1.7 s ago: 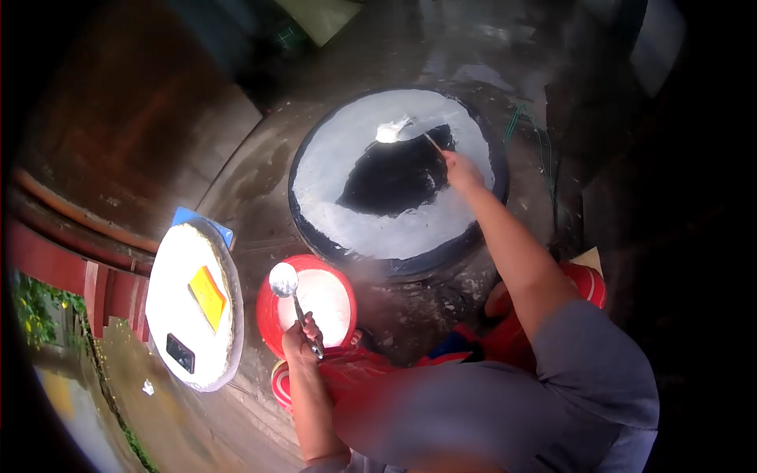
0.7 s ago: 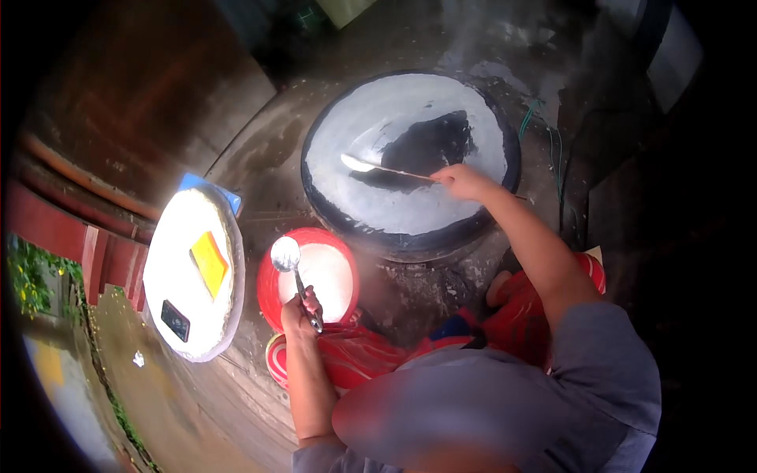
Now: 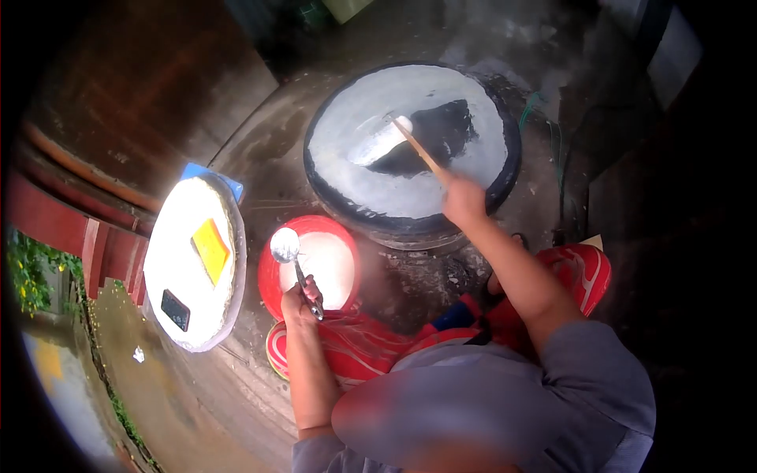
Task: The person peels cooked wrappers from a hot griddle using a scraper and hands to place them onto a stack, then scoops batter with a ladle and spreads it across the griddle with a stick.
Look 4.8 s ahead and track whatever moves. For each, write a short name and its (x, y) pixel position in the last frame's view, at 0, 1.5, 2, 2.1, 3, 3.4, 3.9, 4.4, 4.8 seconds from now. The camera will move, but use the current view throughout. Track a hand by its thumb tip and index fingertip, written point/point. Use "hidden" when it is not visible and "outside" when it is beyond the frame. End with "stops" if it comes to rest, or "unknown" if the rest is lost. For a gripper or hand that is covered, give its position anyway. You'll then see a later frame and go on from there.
long wooden spreading stick: (431, 162) (498, 134) (463, 158) (467, 162) (466, 191) (456, 192) (468, 198) (504, 174) (508, 180)
right hand: (448, 194)/(442, 174) (512, 146)/(509, 139) (487, 176)/(479, 168) (493, 177)/(485, 171) (483, 202)/(474, 186) (473, 221)/(467, 201) (481, 227)/(480, 203) (512, 204)/(514, 190) (533, 199)/(524, 191)

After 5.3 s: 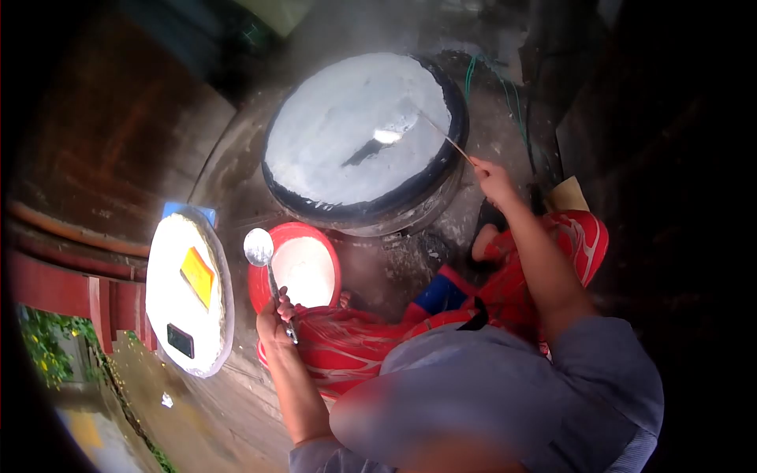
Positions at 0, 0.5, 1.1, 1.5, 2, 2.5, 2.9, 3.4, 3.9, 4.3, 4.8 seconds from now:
long wooden spreading stick: (458, 148) (423, 186) (391, 194) (372, 206) (370, 227) (458, 166) (462, 162) (428, 184) (427, 162) (397, 143) (389, 114)
metal ladle: (273, 284) (280, 276) (324, 237) (334, 221) (242, 244) (272, 298) (296, 290) (297, 291) (288, 295) stops
left hand: (270, 297)/(283, 287) (276, 297)/(292, 286) (323, 253)/(335, 258) (336, 234)/(347, 232) (238, 271)/(254, 253) (269, 321)/(274, 316) (280, 320)/(288, 313) (289, 323)/(297, 317) (230, 290)/(234, 285) (261, 223)/(266, 215) (275, 224)/(282, 218)
right hand: (468, 169)/(462, 160) (442, 205)/(436, 191) (412, 215)/(403, 200) (392, 221)/(383, 208) (394, 242)/(385, 225) (467, 186)/(465, 164) (472, 188)/(466, 171) (455, 213)/(443, 195) (436, 211)/(444, 170) (421, 182)/(419, 160) (403, 128)/(394, 127)

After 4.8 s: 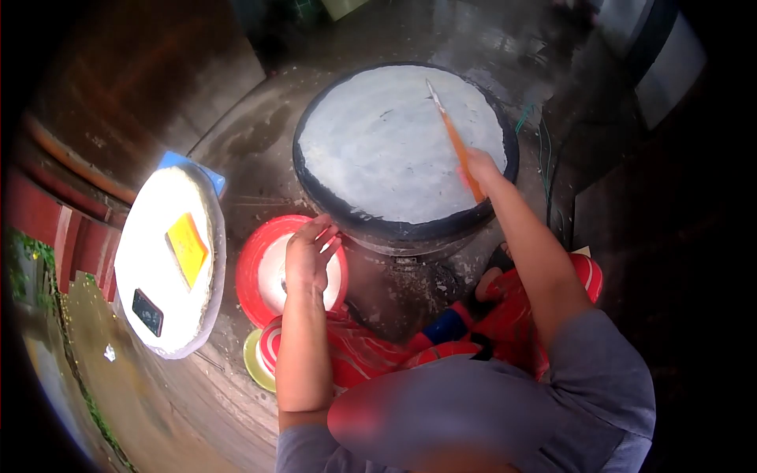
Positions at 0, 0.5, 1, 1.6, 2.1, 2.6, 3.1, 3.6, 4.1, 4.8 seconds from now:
long wooden spreading stick: (457, 141) (453, 142) (342, 263) (383, 221) (447, 167) (447, 160) (424, 221) (399, 195) (398, 195) (471, 214)
left hand: (318, 223)/(325, 217) (319, 220)/(327, 214) (364, 233)/(358, 220) (351, 240)/(346, 224) (359, 236)/(355, 222) stops
right hand: (468, 160)/(456, 155) (468, 164)/(460, 158) (374, 270)/(369, 262) (423, 242)/(410, 230) (475, 196)/(468, 180) (471, 189)/(462, 174) (451, 232)/(435, 220) (432, 228)/(415, 213) (437, 225)/(422, 208) (492, 252)/(487, 237)

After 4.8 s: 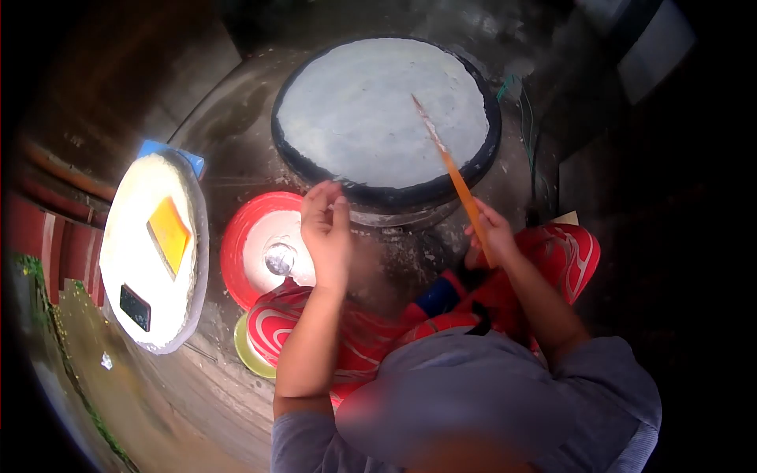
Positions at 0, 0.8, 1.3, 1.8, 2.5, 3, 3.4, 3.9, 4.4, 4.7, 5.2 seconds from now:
long wooden spreading stick: (457, 177) (415, 181) (305, 241) (298, 242) stops
yellow scraper: (169, 236) (169, 236) (169, 236) (161, 234) (323, 232) (508, 105) (479, 60) (411, 28) (273, 85) (330, 179) (462, 92)
left hand: (342, 198)/(340, 188) (343, 201)/(341, 186) (211, 247)/(203, 232) (182, 247)/(179, 250) (315, 274)/(310, 245) (259, 306)/(239, 290) (275, 260)/(253, 247) (271, 229)/(253, 221) (267, 250)/(249, 243) (264, 268)/(247, 261) (262, 306)/(249, 297)
right hand: (481, 214)/(474, 199) (452, 226)/(445, 211) (331, 271)/(322, 247) (386, 271)/(379, 265) (360, 211)/(350, 200) (514, 100)/(527, 93) (490, 55)/(497, 41) (423, 21)/(420, 7) (281, 69)/(261, 68) (316, 188)/(316, 188) (471, 88)/(475, 79)

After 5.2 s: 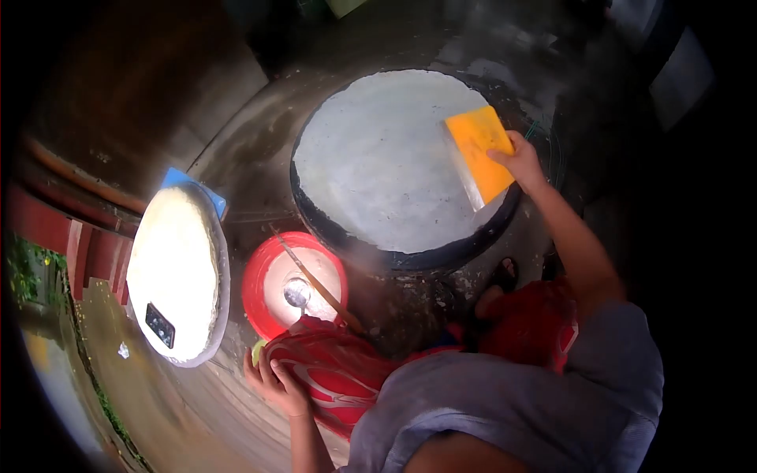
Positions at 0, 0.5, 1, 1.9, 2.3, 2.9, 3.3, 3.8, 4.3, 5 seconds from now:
yellow scraper: (479, 156) (526, 198) (441, 289) (400, 251) (394, 245) (401, 263) (436, 309) (436, 316) (437, 319) (370, 182)
thin round white wrapper: (396, 161) (396, 161) (396, 161) (404, 151) (404, 148) (411, 131) (412, 155) (410, 145) (404, 190) (267, 219)
left hand: (273, 362)/(263, 350) (282, 360)/(270, 346) (311, 319)/(302, 301) (358, 222)/(360, 217) (365, 193)/(365, 190) (360, 158)/(359, 153) (367, 230)/(371, 222) (390, 225)/(397, 215) (365, 253)/(328, 239) (175, 268)/(169, 265)
right hand: (489, 152)/(496, 139) (527, 197)/(537, 188) (464, 295)/(458, 278) (412, 261)/(406, 252) (402, 258)/(400, 251) (415, 273)/(409, 265) (465, 321)/(456, 305) (459, 323)/(450, 310) (462, 324)/(457, 307) (337, 103)/(338, 13)

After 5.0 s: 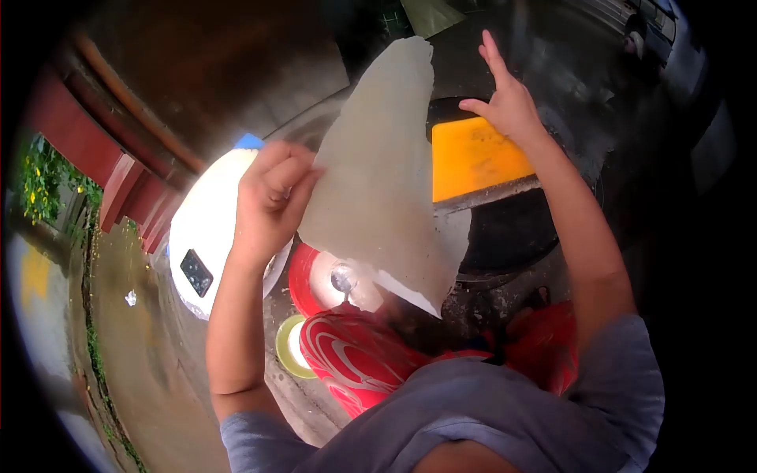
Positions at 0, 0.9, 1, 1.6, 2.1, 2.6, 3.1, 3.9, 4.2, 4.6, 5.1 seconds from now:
long wooden spreading stick: (471, 243) (471, 243) (471, 243) (471, 243) (471, 243) (471, 243) (471, 243) (341, 223) (408, 224) (448, 173) (423, 261)
yellow scraper: (483, 162) (258, 266) (271, 271) (265, 291) (270, 292) (251, 234) stops
black smartphone: (196, 272) (196, 272) (196, 272) (196, 272) (192, 276) (176, 293) (195, 272) stops
thin round white wrapper: (381, 177) (198, 219) (199, 220) (212, 228) (213, 232) (228, 233) stops
left hand: (313, 177)/(314, 169) (172, 286)/(168, 271) (181, 289)/(180, 278) (186, 282)/(174, 276) (202, 291)/(193, 298) (193, 302)/(182, 315) (214, 284)/(188, 288) (241, 285)/(224, 279) (284, 327)/(272, 317) (317, 353)/(309, 344) (327, 367)/(320, 359)
right hand: (466, 101)/(483, 38) (242, 225)/(224, 220) (254, 237)/(237, 230) (239, 265)/(232, 252) (239, 264)/(231, 260) (251, 222)/(257, 226) (353, 256)/(356, 242) (421, 256)/(412, 234) (482, 237)/(469, 212) (483, 204)/(482, 174) (488, 290)/(473, 271)

